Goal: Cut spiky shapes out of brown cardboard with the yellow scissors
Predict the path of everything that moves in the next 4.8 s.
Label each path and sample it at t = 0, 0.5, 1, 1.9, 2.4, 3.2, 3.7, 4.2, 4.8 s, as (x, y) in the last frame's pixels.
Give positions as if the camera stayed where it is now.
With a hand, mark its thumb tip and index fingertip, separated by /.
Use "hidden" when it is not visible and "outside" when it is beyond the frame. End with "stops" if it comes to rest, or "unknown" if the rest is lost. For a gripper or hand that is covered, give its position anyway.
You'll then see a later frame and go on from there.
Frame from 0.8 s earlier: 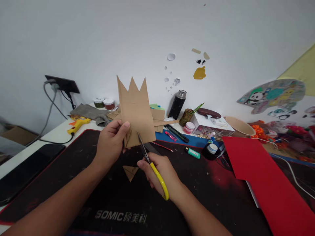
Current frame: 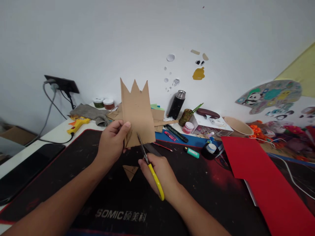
left hand: (130, 123)/(126, 131) (129, 123)/(125, 131) (132, 124)/(128, 133) (132, 125)/(129, 133) (133, 125)/(129, 132) (133, 125)/(130, 132) (132, 125)/(129, 134) (135, 127)/(131, 135) (135, 127)/(131, 135)
right hand: (139, 161)/(146, 171) (131, 171)/(139, 169) (134, 166)/(139, 169) (137, 161)/(144, 169) (140, 162)/(145, 170) (138, 163)/(142, 170) (132, 169)/(139, 168) (135, 164)/(141, 169) (137, 161)/(143, 170)

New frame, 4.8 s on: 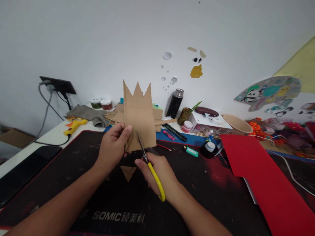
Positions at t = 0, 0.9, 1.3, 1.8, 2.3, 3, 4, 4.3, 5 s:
right hand: (135, 161)/(141, 171) (138, 162)/(142, 170) (135, 164)/(139, 170) (129, 167)/(137, 169) (134, 162)/(140, 168) (136, 160)/(142, 170) (138, 161)/(141, 169) (132, 165)/(138, 171) (131, 169)/(138, 169)

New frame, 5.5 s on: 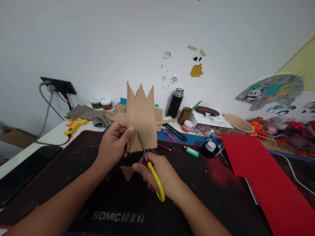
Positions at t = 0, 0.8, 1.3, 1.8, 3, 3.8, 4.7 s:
right hand: (130, 165)/(139, 169) (136, 163)/(142, 169) (133, 164)/(139, 169) (125, 181)/(135, 163) (129, 169)/(136, 164) (132, 163)/(138, 166) (138, 162)/(142, 169)

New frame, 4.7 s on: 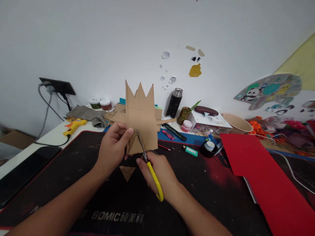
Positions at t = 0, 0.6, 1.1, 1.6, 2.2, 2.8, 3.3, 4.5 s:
right hand: (137, 162)/(141, 169) (139, 160)/(141, 167) (138, 160)/(138, 167) (131, 164)/(137, 168) (131, 163)/(138, 168) (137, 160)/(138, 166) (139, 160)/(142, 168) (127, 173)/(133, 168)

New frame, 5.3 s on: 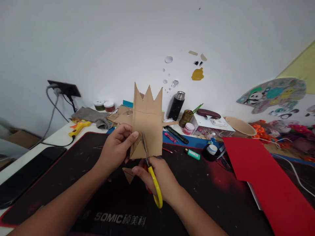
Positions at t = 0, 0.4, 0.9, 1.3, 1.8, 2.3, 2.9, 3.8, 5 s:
right hand: (130, 169)/(139, 173) (132, 167)/(140, 173) (137, 164)/(138, 169) (139, 163)/(138, 170) (137, 163)/(139, 171) (130, 169)/(135, 168) (133, 163)/(132, 167) (132, 163)/(131, 165) (135, 165)/(134, 163)

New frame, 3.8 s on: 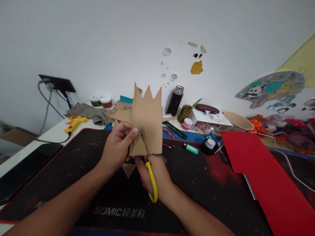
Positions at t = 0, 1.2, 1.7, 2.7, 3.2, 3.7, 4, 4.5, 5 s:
brown cardboard piece with spiky edge: (147, 122) (142, 118) (143, 121) (144, 123) stops
right hand: (130, 159)/(130, 161) (133, 160)/(132, 159) (134, 160)/(128, 155) (129, 159)/(134, 162) (131, 157)/(136, 168) unknown

